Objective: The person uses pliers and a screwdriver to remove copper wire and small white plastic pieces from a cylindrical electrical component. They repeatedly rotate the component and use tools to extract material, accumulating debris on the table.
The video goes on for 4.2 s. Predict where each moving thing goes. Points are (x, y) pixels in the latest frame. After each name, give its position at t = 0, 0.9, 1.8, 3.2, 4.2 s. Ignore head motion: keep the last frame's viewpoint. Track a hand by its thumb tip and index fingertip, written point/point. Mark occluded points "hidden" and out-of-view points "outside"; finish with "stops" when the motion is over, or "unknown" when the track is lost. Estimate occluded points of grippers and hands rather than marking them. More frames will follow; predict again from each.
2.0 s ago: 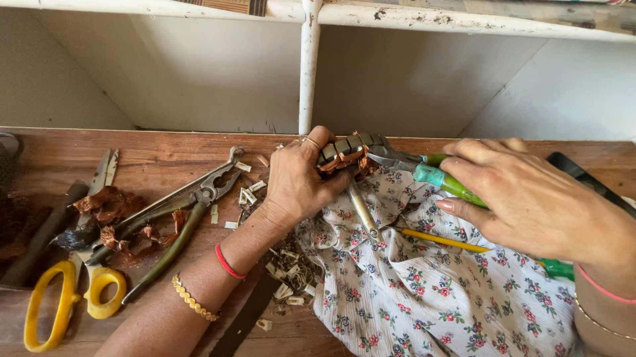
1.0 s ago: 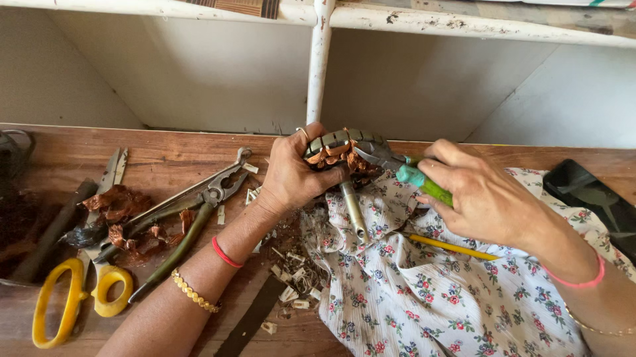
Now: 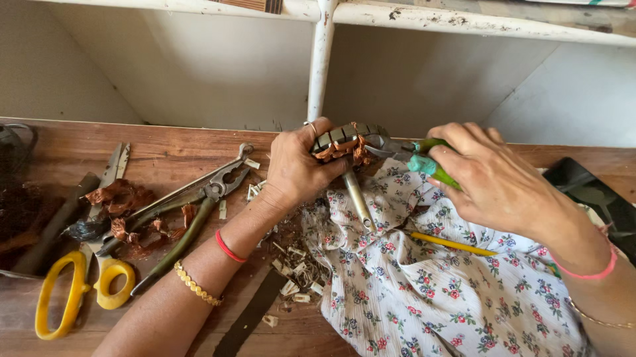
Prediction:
round motor stator with shaft: (348, 149) (351, 154) (366, 155) (345, 148) (356, 160)
green-handled cutting pliers with teal tape: (419, 157) (420, 165) (434, 171) (438, 161) (456, 170)
clump of copper wire: (360, 152) (363, 154) hidden (366, 147) (380, 161)
left hand: (346, 162)/(334, 143) (351, 163)/(333, 145) (367, 164)/(348, 142) (348, 162)/(331, 144) (356, 174)/(343, 146)
right hand: (436, 185)/(436, 159) (451, 197)/(442, 163) (481, 201)/(477, 187) (463, 197)/(456, 166) (492, 208)/(490, 191)

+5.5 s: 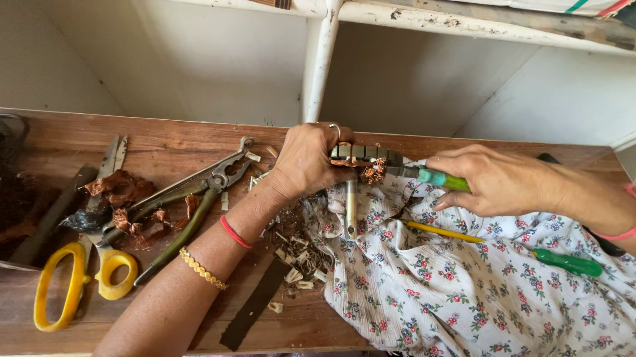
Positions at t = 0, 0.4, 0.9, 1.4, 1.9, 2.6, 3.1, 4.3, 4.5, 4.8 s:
round motor stator with shaft: (358, 161) (352, 153) (344, 154) (361, 206) (355, 130) (346, 144) (325, 125) (337, 137) (342, 141) (342, 143)
green-handled cutting pliers with teal tape: (429, 176) (398, 198) (484, 166) (250, 170) (188, 157) (455, 180) (446, 202) (486, 190) (492, 189) (492, 189)
white floral cloth: (467, 273) (467, 273) (467, 273) (467, 273) (467, 273) (467, 273) (467, 273) (483, 245) (488, 243) (488, 243)
clump of copper wire: (374, 172) (394, 160) (422, 144) (300, 176) (180, 208) stops
left hand: (357, 173)/(353, 142) (354, 162)/(352, 135) (349, 161)/(343, 138) (336, 144)/(330, 121) (312, 123)/(300, 102) (352, 146)/(342, 123) (327, 116)/(316, 102) (345, 136)/(334, 116) (347, 145)/(339, 123) (348, 141)/(334, 115)
right hand: (434, 212)/(437, 187) (441, 211)/(412, 190) (480, 198)/(499, 174) (289, 162)/(287, 143) (232, 152)/(223, 129) (455, 203)/(472, 189) (419, 224)/(436, 179) (420, 175)/(418, 157) (376, 153)/(383, 138) (369, 174)/(372, 161)

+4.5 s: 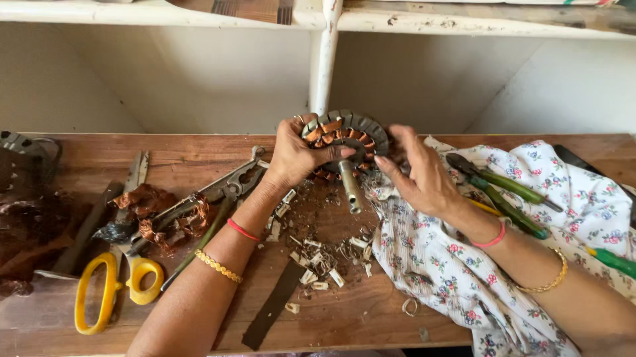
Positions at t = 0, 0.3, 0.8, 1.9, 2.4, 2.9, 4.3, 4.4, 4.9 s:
round motor stator with shaft: (344, 146) (344, 147) (348, 146) (349, 160) (346, 166) (349, 179) (368, 179) stops
left hand: (348, 150)/(340, 129) (349, 145)/(336, 121) (348, 133)/(333, 118) (347, 118)/(340, 118) (355, 129)/(343, 130) (354, 123)/(344, 125) (378, 223)/(391, 153) (368, 194)/(375, 153) (344, 193)/(354, 161)
right hand: (377, 156)/(384, 142) (371, 177)/(375, 165) (374, 175)/(376, 164) (375, 176)/(388, 164) (377, 177)/(383, 165) (382, 178)/(377, 160) (389, 178)/(377, 147) (395, 177)/(381, 155) (403, 171)/(392, 149)

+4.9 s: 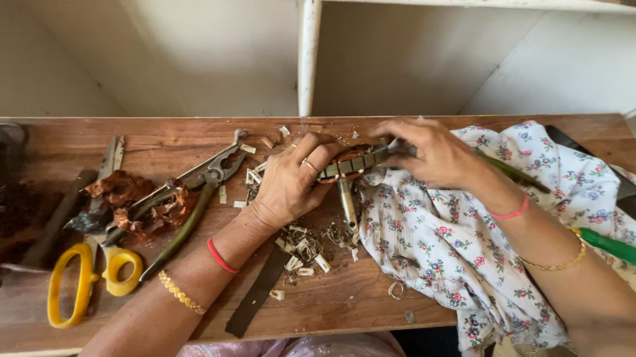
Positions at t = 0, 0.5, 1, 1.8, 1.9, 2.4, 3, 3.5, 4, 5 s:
round motor stator with shaft: (353, 164) (328, 139) (316, 134) (300, 124) (298, 123) (301, 126) (305, 126) (304, 127) (306, 127) (313, 134)
green-handled cutting pliers with teal tape: (505, 170) (472, 164) (481, 169) (412, 176) (413, 168) (404, 148) (387, 157) (392, 158) (402, 172) (391, 188)
left hand: (331, 180)/(339, 146) (331, 153)/(315, 125) (316, 145)/(305, 126) (296, 128)/(282, 102) (292, 127)/(280, 101) (296, 128)/(284, 105) (305, 132)/(292, 115) (300, 132)/(289, 108) (302, 133)/(291, 111) (315, 141)/(301, 121)
right hand: (393, 154)/(380, 131) (459, 180)/(471, 166) (471, 185)/(483, 153) (401, 158)/(377, 144) (401, 167)/(378, 137) (397, 157)/(400, 115) (394, 161)/(387, 124) (397, 156)/(398, 135) (403, 184)/(396, 160) (357, 140)/(348, 134)

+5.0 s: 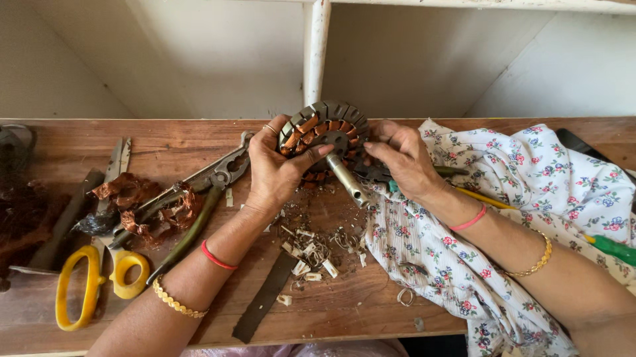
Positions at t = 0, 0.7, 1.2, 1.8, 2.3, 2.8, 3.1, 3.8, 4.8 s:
round motor stator with shaft: (325, 139) (335, 145) (309, 141) (329, 141) (328, 141) (323, 140) (324, 142) (322, 138) (329, 140)
long yellow screwdriver with green handle: (507, 206) (507, 206) (507, 206) (507, 206) (507, 206) (554, 252) (540, 241) (616, 239) (520, 166)
left hand: (327, 146)/(313, 126) (340, 158)/(325, 130) (327, 156)/(317, 133) (330, 149)/(317, 128) (328, 146)/(316, 125) (326, 146)/(314, 126) (328, 150)/(314, 128) (325, 148)/(314, 126) (335, 151)/(318, 128)
right hand: (369, 146)/(359, 139) (405, 109)/(402, 92) (315, 155)/(318, 142) (475, 197)/(480, 190) (491, 205)/(473, 182) (479, 208)/(472, 187) (491, 211)/(485, 195) (492, 168)/(468, 154) (438, 159)/(408, 139)

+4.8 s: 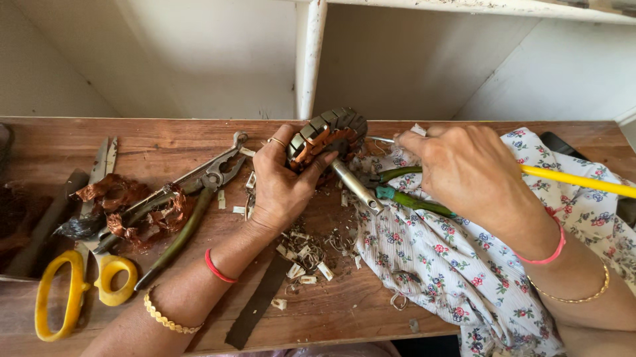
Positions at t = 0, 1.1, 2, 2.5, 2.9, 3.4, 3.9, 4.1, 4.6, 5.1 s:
long yellow screwdriver with green handle: (547, 175) (526, 199) (540, 198) (528, 205) (520, 210) (533, 210) (552, 194) (546, 199) (534, 203) (516, 213)
right hand: (435, 162)/(405, 141) (421, 172)/(400, 153) (429, 169)/(402, 149) (421, 179)/(398, 152) (416, 175)/(400, 156) (427, 178)/(406, 158) (424, 156)/(418, 154) (424, 160)/(410, 160) (420, 172)/(406, 158) (415, 172)/(399, 151)

